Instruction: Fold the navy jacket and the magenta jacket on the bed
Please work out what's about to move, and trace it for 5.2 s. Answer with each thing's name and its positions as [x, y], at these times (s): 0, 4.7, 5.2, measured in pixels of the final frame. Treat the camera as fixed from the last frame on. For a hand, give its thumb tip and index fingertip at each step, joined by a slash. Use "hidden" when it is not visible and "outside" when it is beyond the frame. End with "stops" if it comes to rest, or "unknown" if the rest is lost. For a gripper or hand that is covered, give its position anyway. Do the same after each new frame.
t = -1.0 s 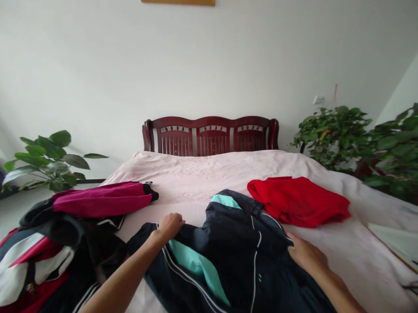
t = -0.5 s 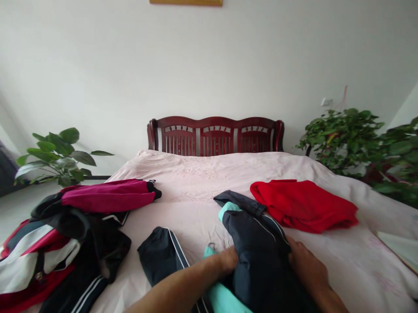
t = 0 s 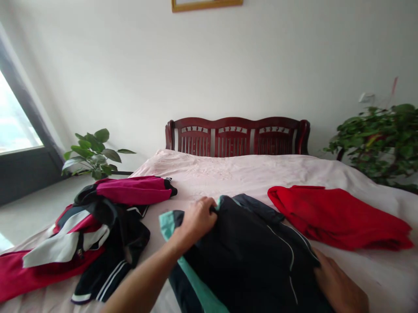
navy jacket with mint panels: [251, 261] [215, 240] [218, 241]
right hand: [316, 266]/[307, 247] [256, 193]/[259, 192] unknown

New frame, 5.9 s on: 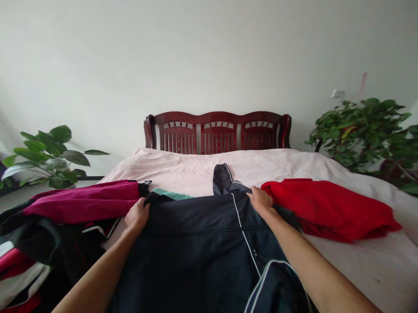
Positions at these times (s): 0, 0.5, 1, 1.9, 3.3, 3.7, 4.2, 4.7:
navy jacket with mint panels: [206, 239] [206, 249] [207, 255] [201, 266] [213, 246] [212, 249] [208, 260] [209, 258]
left hand: [148, 203]/[146, 199] [162, 288]/[166, 259] outside outside [169, 225]/[168, 213] [156, 230]/[156, 217] outside outside/[125, 303]
right hand: [248, 195]/[249, 193] [267, 263]/[259, 241] outside/[281, 284] outside/[268, 284] [266, 237]/[263, 223] [266, 237]/[265, 224] outside [327, 308]/[312, 290]

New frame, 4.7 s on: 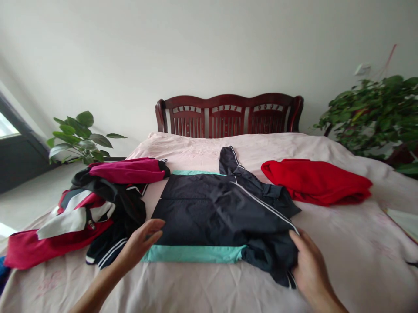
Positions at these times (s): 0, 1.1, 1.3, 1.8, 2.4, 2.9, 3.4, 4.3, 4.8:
navy jacket with mint panels: [216, 207] [218, 200] [218, 200] [216, 201] [216, 199] [214, 196] [218, 198] [216, 200] [220, 199]
left hand: [160, 232]/[164, 224] [159, 201]/[159, 205] [162, 203]/[162, 205] [157, 210]/[154, 211] [196, 240]/[204, 225] [184, 201]/[193, 200] [226, 222]/[230, 217] [176, 215]/[175, 194] [180, 203]/[189, 193]
right hand: [289, 229]/[284, 224] [242, 218]/[246, 223] [240, 221]/[245, 222] [245, 218]/[245, 215] [288, 214]/[289, 213] [233, 257]/[215, 231] [258, 253]/[237, 234] [270, 225]/[254, 209] [263, 213]/[258, 206]

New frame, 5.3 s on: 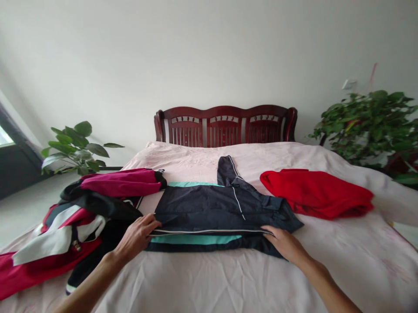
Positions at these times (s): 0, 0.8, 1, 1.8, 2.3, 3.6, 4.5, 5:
left hand: [148, 231]/[162, 226] [150, 248]/[167, 229] [152, 248]/[169, 236] [164, 255]/[174, 239] [176, 245]/[180, 226] [154, 200]/[156, 197] [181, 208]/[182, 202] [176, 189]/[179, 188]
right hand: [264, 232]/[259, 228] [276, 237]/[269, 231] [273, 237]/[268, 231] [293, 236]/[281, 227] [259, 245]/[250, 229] [220, 242]/[214, 226] [234, 191]/[230, 189] [234, 180]/[235, 183]

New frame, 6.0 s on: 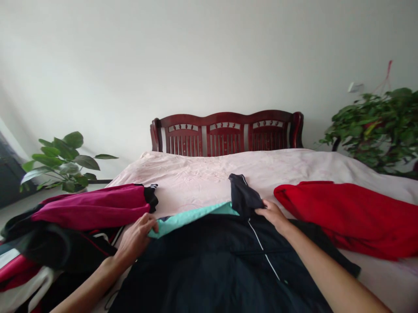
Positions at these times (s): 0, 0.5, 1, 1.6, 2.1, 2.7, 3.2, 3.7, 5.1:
navy jacket with mint panels: [222, 259] [223, 270] [226, 268] [225, 271] [228, 271] stops
left hand: [149, 232]/[156, 230] [145, 243]/[153, 244] [202, 253]/[209, 248] [222, 231]/[219, 222] [220, 205]/[220, 206] [171, 222]/[169, 214] [158, 209]/[160, 205] [156, 231]/[154, 224] [226, 265]/[230, 247]
right hand: [254, 209]/[251, 204] [270, 229]/[266, 225] [249, 208]/[245, 206] [266, 220]/[250, 213] [275, 228]/[263, 219] [273, 218]/[271, 222] [276, 222]/[276, 226] [268, 215]/[274, 224] [273, 214]/[272, 215]

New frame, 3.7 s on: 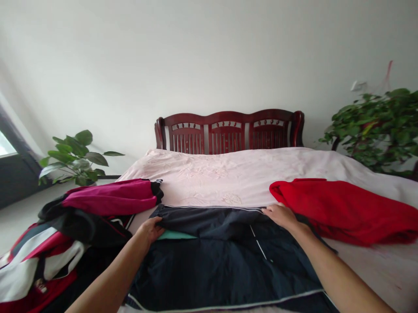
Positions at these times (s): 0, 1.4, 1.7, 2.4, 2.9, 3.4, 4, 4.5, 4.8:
left hand: [163, 219]/[161, 213] [221, 245]/[226, 232] [228, 255]/[234, 241] [163, 232]/[163, 230] [212, 251]/[216, 231] [208, 285]/[215, 258] [163, 280]/[167, 260] stops
right hand: [262, 208]/[267, 215] [265, 207]/[265, 208] [268, 212]/[270, 214] [233, 233]/[232, 220] [258, 213]/[255, 205] [259, 233]/[260, 218] [253, 277]/[250, 254] stops

